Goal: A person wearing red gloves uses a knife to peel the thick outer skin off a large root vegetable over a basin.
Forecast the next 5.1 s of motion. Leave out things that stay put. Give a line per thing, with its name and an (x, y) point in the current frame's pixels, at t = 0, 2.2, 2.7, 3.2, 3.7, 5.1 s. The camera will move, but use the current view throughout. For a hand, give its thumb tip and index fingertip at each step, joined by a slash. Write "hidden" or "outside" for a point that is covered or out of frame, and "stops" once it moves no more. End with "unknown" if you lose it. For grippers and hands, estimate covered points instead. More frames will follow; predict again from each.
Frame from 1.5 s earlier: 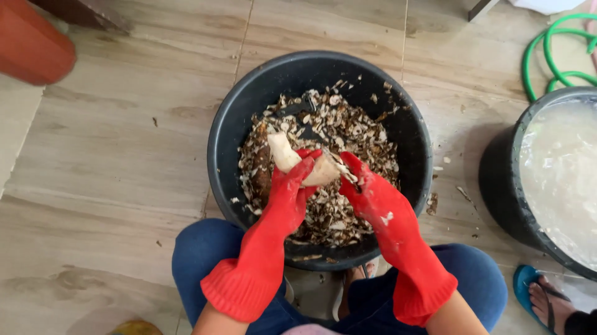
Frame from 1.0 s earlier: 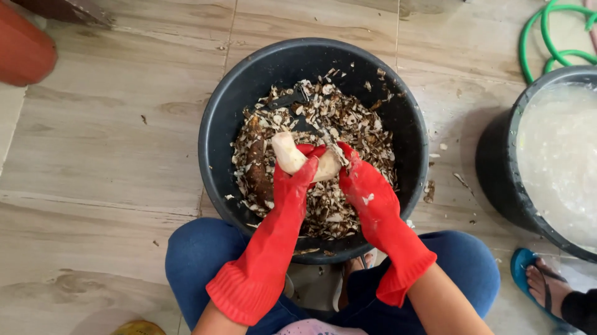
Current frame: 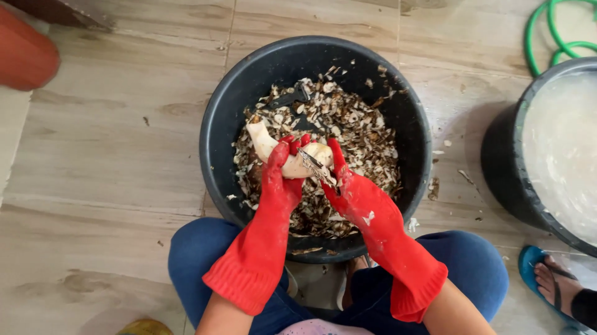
curved white peeled cassava root: (287, 160) (320, 177) (311, 168) (317, 168) (314, 164) (320, 171)
yellow-handled peeler knife: (325, 175) (355, 182) (355, 174) (338, 189) (352, 179) (346, 194)
left hand: (282, 147)/(291, 139) (319, 162)/(333, 156) (302, 150)/(318, 123) (303, 150)/(330, 144) (298, 144)/(328, 133) (313, 151)/(338, 139)
right hand: (323, 183)/(330, 135) (324, 203)/(321, 186) (340, 174)/(324, 173) (334, 198)/(330, 187) (342, 179)/(335, 195) (350, 209)/(341, 195)

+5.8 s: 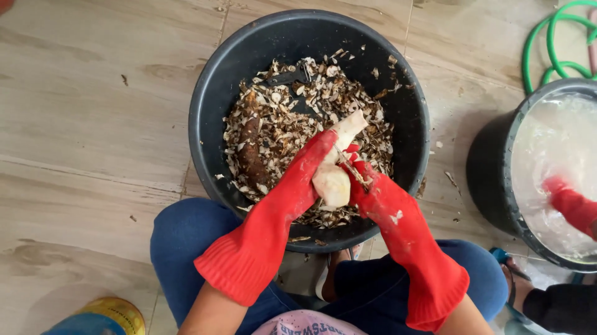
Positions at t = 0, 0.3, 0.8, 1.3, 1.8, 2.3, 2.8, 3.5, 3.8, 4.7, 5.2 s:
curved white peeled cassava root: (335, 158) (340, 156) (345, 161) (346, 177) (340, 163) (340, 168) (340, 168) (341, 158) (334, 158) (329, 174) (322, 166)
yellow-handled peeler knife: (357, 175) (388, 161) (362, 160) (367, 144) (343, 166) (391, 152) (367, 160) (374, 159) (376, 158) (344, 154) (340, 199)
left hand: (325, 123)/(343, 115) (337, 142)/(347, 127) (362, 169)/(343, 136) (358, 179)/(338, 150) (340, 182)/(334, 138) (348, 170)/(335, 139) (329, 149)/(338, 151) (331, 146)/(343, 148) (330, 129)/(352, 127) (350, 144)/(351, 145) (344, 184)/(348, 131)
right hand: (359, 195)/(352, 188) (359, 150)/(360, 137) (362, 165)/(368, 141) (366, 164)/(371, 161) (359, 161)/(367, 155) (378, 152)/(366, 150) (351, 158)/(345, 179) (347, 165)/(345, 157) (353, 158)/(352, 160) (356, 172)/(356, 159) (354, 206)/(344, 183)

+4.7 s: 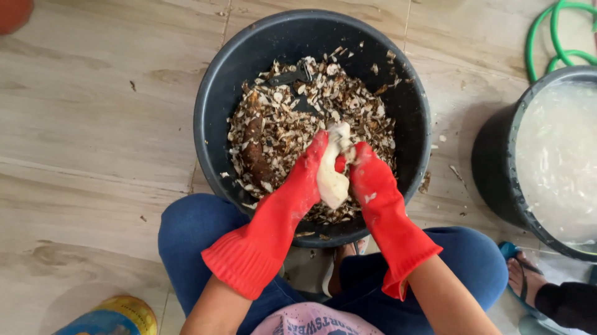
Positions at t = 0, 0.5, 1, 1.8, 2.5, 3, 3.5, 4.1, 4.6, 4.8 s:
curved white peeled cassava root: (329, 166) (324, 160) (327, 170) (325, 170) (321, 169) (313, 157) (318, 159) (327, 160) (330, 167) (341, 173)
yellow-handled peeler knife: (346, 149) (342, 192) (340, 187) (351, 169) (334, 174) (351, 179) (337, 184) (364, 156) (340, 161) (361, 144)
left hand: (348, 135)/(350, 138) (346, 177)/(348, 125) (322, 136)/(357, 138) (315, 134)/(346, 157) (326, 143)/(334, 160) (300, 124)/(324, 115) (308, 126)/(328, 123) (354, 170)/(361, 115) (330, 134)/(350, 148) (334, 158)/(363, 156)
right hand: (358, 166)/(358, 154) (356, 199)/(345, 176) (361, 201)/(367, 175) (344, 179)/(347, 165) (351, 188)/(353, 172) (372, 197)/(359, 171) (360, 184)/(351, 179) (363, 156)/(361, 154) (362, 181)/(357, 172) (362, 139)/(353, 148)

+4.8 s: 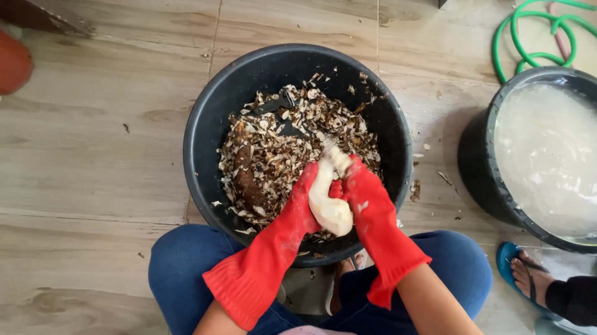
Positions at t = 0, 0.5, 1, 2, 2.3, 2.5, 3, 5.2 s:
curved white peeled cassava root: (323, 191) (321, 179) (342, 178) (343, 205) (311, 183) (313, 184) (316, 189) (303, 214)
yellow-handled peeler knife: (340, 161) (369, 153) (376, 146) (357, 151) (338, 183) (329, 192) (329, 200) (321, 198)
left hand: (315, 177)/(342, 172) (331, 179)/(331, 177) (341, 196)/(328, 188) (346, 236)/(348, 228) (327, 216)/(318, 213) (326, 214)/(319, 205) (312, 220)/(304, 209) (282, 247)/(276, 234)
right hand: (338, 156)/(334, 166) (351, 157)/(345, 161) (355, 144)/(335, 150) (346, 150)/(327, 163) (349, 194)/(349, 180) (339, 204)/(336, 181) (335, 204)/(338, 193) (334, 204)/(341, 200)

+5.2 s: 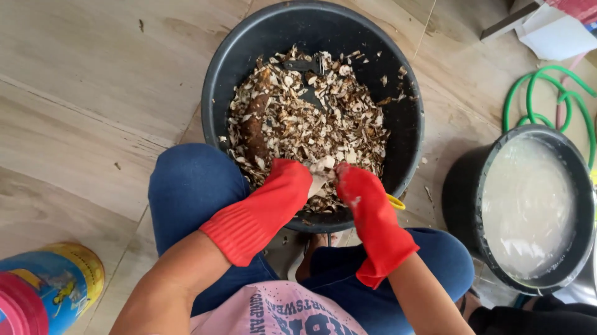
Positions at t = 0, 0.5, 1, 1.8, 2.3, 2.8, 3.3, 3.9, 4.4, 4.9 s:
curved white peeled cassava root: (314, 180) (323, 161) (360, 149) hidden hidden hidden hidden hidden hidden hidden
tapered brown cassava root: (255, 121) (255, 121) (257, 116) (260, 108) (256, 107) (259, 110) (308, 140) (311, 154) (322, 145) (318, 149)
yellow-handled peeler knife: (332, 171) (362, 174) (359, 172) hidden hidden hidden (407, 141) (334, 192) (341, 188) (337, 187)
left hand: (285, 203)/(280, 190) (309, 197)/(297, 186) (360, 186)/(357, 162) (259, 113)/(249, 120) (268, 134)/(235, 125) (270, 137)/(238, 129) (315, 151)/(321, 159) (306, 146)/(316, 165) (340, 151)/(345, 167) (332, 154)/(340, 165)
right hand: (344, 181)/(349, 180) (346, 171)/(343, 177) (352, 157)/(343, 151) unknown

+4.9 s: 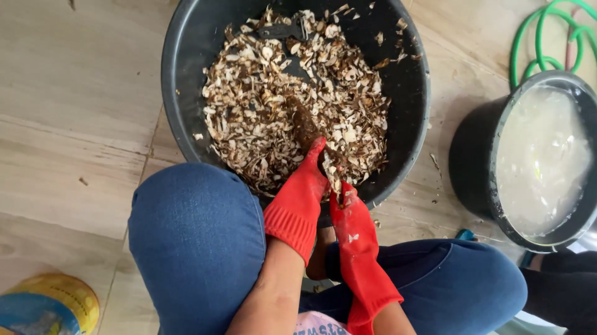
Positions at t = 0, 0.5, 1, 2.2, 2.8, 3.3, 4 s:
tapered brown cassava root: (308, 133) (307, 131) (310, 139) (300, 144) (299, 141) (303, 137) (303, 145)
yellow-handled peeler knife: (334, 179) (332, 176) (344, 167) (298, 176) (297, 184) (314, 157) (335, 159)
left hand: (324, 137)/(334, 148) (324, 138)/(340, 152) (332, 136)/(322, 153) (288, 155)/(299, 164) (291, 153)/(302, 158) (293, 146)/(300, 152) (298, 145)/(317, 155)
right hand: (334, 192)/(333, 191) (345, 187)/(334, 187) (347, 179)/(336, 194) (312, 220)/(312, 201) (319, 213)/(323, 196) (311, 167)/(316, 167) (328, 172)/(328, 171)

